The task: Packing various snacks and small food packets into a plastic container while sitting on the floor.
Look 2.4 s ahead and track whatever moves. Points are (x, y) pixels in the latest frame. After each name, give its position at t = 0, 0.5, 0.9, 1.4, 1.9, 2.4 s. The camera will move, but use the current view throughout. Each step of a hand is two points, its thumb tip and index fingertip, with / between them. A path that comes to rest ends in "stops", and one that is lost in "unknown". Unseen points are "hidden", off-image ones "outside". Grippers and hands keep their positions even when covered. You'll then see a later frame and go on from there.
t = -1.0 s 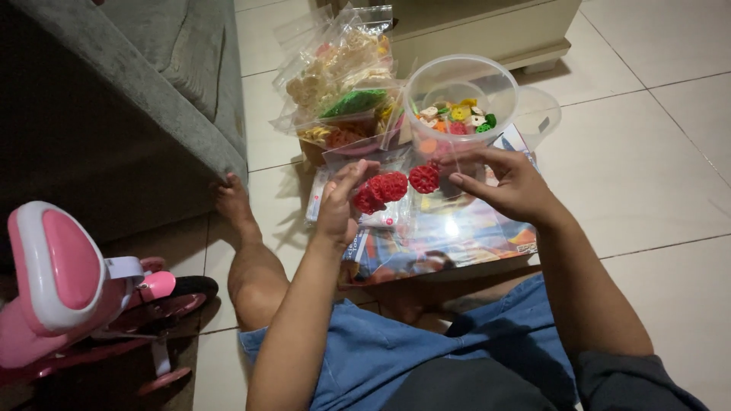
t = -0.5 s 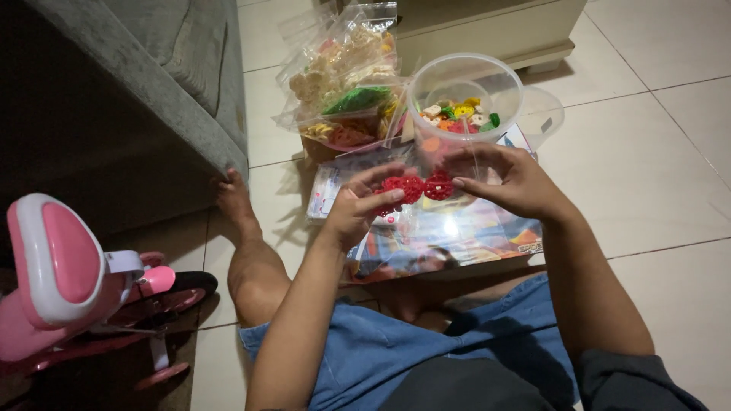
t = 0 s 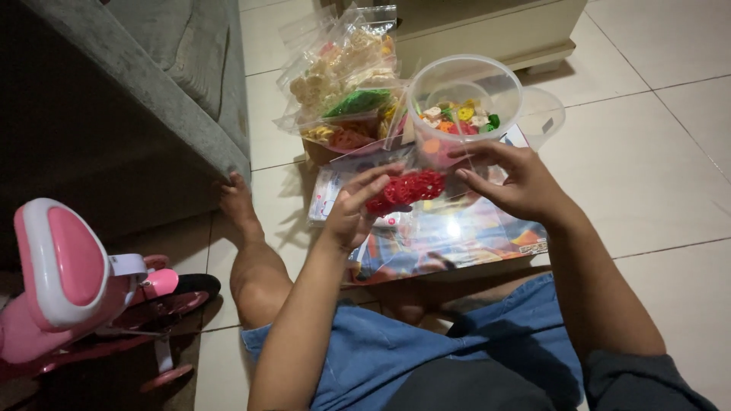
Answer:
clear plastic bag of red round snacks: (409, 186) (381, 164) (386, 171) (386, 173) (391, 179) (415, 191)
red round lattice snack: hidden hidden hidden hidden (492, 128) (513, 140)
left hand: (383, 180)/(394, 166) (356, 166)/(361, 149) (360, 168)/(364, 154) (361, 170)/(365, 155) (368, 173)/(374, 159) (391, 181)/(400, 169)
right hand: (459, 178)/(452, 154) (477, 96)/(474, 89) (463, 137)/(454, 136) (446, 123)/(447, 119) (497, 135)/(505, 115) (520, 150)/(529, 129)

